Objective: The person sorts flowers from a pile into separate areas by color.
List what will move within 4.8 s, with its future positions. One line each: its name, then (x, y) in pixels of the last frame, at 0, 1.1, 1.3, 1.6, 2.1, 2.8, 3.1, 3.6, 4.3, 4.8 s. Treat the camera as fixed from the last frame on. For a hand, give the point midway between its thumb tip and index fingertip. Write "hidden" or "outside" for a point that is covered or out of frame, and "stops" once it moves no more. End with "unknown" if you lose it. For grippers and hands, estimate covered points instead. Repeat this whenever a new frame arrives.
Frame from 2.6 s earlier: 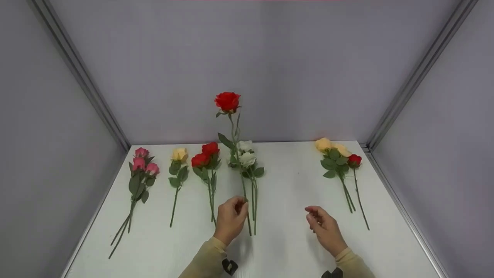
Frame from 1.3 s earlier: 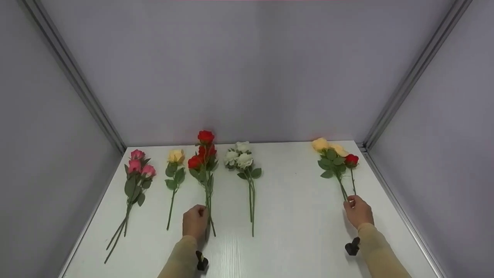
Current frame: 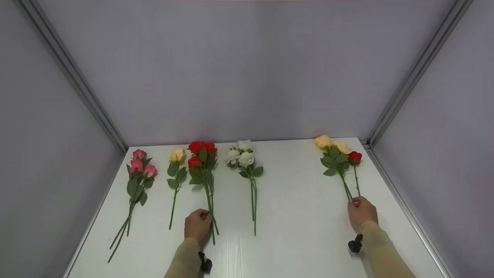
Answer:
yellow rose with leaves: (341, 168) (341, 168) (341, 168) (341, 168) (342, 168) (342, 167) (342, 166) (334, 158) (279, 152) (265, 156)
left hand: (208, 215) (209, 221) (209, 221) (209, 220) (209, 220) (209, 220) (209, 220) (207, 214) (274, 207) (281, 209)
right hand: (350, 202) (352, 200) (351, 201) (351, 203) (352, 204) (349, 201) (349, 200) (338, 200) (293, 207) (282, 215)

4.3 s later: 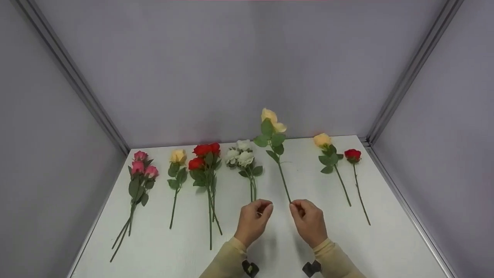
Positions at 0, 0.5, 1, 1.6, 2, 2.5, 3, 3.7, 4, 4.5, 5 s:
yellow rose with leaves: (276, 151) (261, 155) (254, 159) (183, 157) (173, 173) (175, 180) stops
left hand: (271, 205) (278, 207) (264, 205) (190, 198) (171, 210) (169, 218) stops
right hand: (290, 205) (279, 213) (283, 215) (333, 214) (340, 217) (336, 216) (335, 217) (339, 216) (356, 211) (366, 216) (369, 217)

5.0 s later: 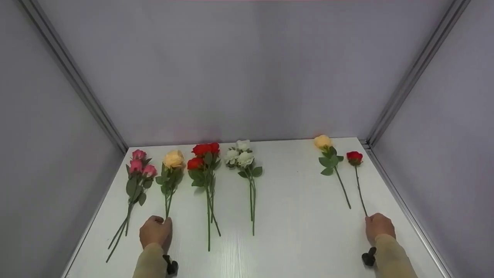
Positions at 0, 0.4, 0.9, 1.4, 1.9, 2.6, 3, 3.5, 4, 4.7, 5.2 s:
small red rose with bare stem: (358, 184) (365, 185) (368, 186) (381, 187) (381, 178) (303, 169) (276, 175) (271, 175) (230, 168) (199, 166) (209, 165)
left hand: (164, 221) (164, 221) (162, 221) (158, 214) (207, 198) (277, 208) (280, 212) (275, 214) (231, 201) (202, 192) (209, 187)
right hand: (368, 220) (371, 218) (373, 219) (377, 219) (361, 207) (295, 212) (276, 221) (274, 222) (325, 202) (348, 205) (349, 205)

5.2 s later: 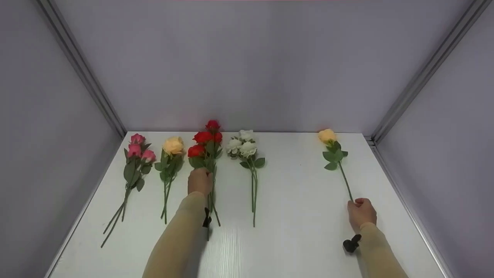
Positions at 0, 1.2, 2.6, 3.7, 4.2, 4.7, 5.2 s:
yellow rose with leaves: (339, 161) (339, 161) (343, 160) (317, 137) (286, 138) (279, 134) (226, 126)
left hand: (210, 176) (208, 181) (215, 181) (288, 195) (289, 202) (271, 199) (218, 185)
right hand: (352, 201) (350, 201) (355, 202) (304, 201) (286, 211) (288, 211) (320, 205)

